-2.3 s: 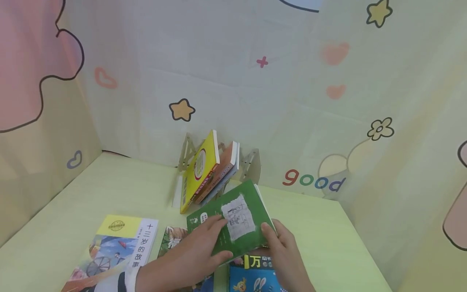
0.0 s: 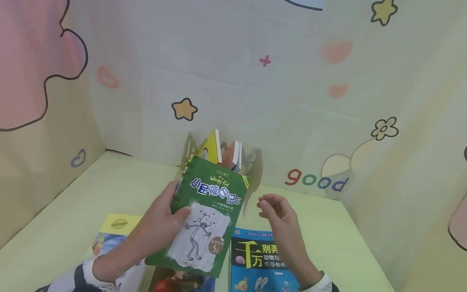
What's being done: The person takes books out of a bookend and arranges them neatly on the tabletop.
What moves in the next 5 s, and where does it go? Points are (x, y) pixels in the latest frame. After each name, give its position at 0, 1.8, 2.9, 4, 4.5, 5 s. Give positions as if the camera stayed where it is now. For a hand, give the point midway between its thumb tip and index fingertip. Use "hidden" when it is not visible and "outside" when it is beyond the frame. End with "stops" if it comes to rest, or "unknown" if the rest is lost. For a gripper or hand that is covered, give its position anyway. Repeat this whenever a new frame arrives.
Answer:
green Wimpy Kid book: (200, 216) (112, 245) hidden (120, 255) (139, 263) (139, 263)
left hand: (197, 191) (117, 221) unknown
right hand: (263, 194) (261, 165) stops

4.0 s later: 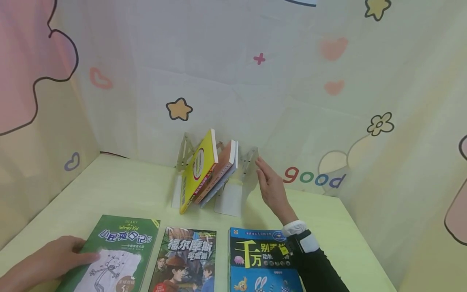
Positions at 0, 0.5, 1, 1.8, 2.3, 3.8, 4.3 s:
green Wimpy Kid book: (112, 261) (130, 273) stops
yellow English reading book: (198, 170) (198, 170) (198, 170) (199, 168) (200, 167) (189, 163) (177, 162)
left hand: (106, 248) (118, 215) (167, 178) (228, 155) (224, 150) (194, 148) (177, 146)

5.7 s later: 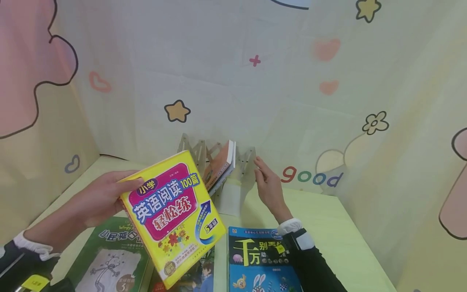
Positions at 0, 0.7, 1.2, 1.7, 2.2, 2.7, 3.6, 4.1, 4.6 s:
yellow English reading book: (173, 217) (185, 228) (198, 234) (210, 240) (216, 242) (228, 242) (283, 235) (305, 231) (304, 237)
left hand: (159, 176) (173, 184) (184, 186) (197, 192) (201, 195) (202, 193) (176, 159) (182, 150) (185, 148)
right hand: (257, 164) (244, 197) (230, 209) (226, 218) (229, 220) (242, 220) (298, 211) (323, 208) (320, 213)

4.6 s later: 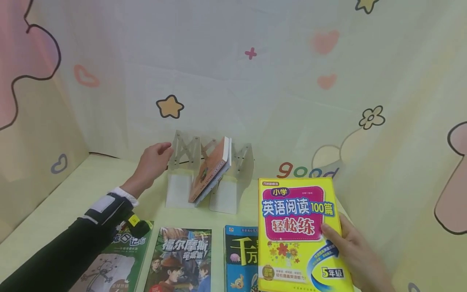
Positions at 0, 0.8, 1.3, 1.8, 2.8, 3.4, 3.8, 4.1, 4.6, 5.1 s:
yellow English reading book: (303, 237) (273, 259) (266, 266) (262, 269) (260, 268) stops
right hand: (318, 211) (289, 236) (284, 243) (283, 248) (284, 249) (281, 186) (262, 160) (245, 153) (230, 156) (230, 154)

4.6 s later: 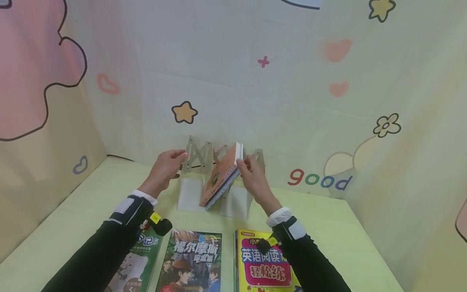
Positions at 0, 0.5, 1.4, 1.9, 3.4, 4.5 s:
light blue cartoon book: (225, 183) (226, 183) (230, 183) (233, 188) (263, 206) (252, 217)
left hand: (193, 153) (193, 153) (192, 153) (192, 153) (192, 154) (217, 172)
right hand: (241, 160) (242, 159) (244, 171) (248, 184) (298, 191) (288, 196)

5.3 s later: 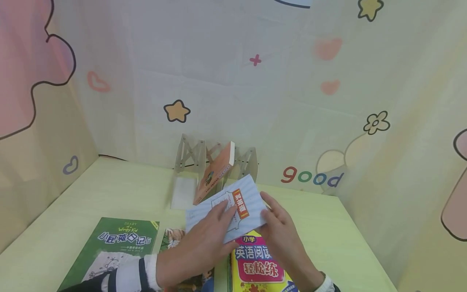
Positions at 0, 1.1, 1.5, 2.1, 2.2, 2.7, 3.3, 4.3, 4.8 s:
light blue cartoon book: (228, 217) (230, 207) (221, 192) (207, 206) (209, 209) (218, 227) (220, 237) (212, 244) (205, 250)
left hand: (241, 219) (228, 210) (214, 187) (199, 183) (201, 187) (211, 202) (214, 210) (193, 190) (181, 156)
right hand: (261, 194) (255, 188) (263, 191) (257, 196) (254, 197) (246, 207) (240, 220) (237, 223) (231, 225)

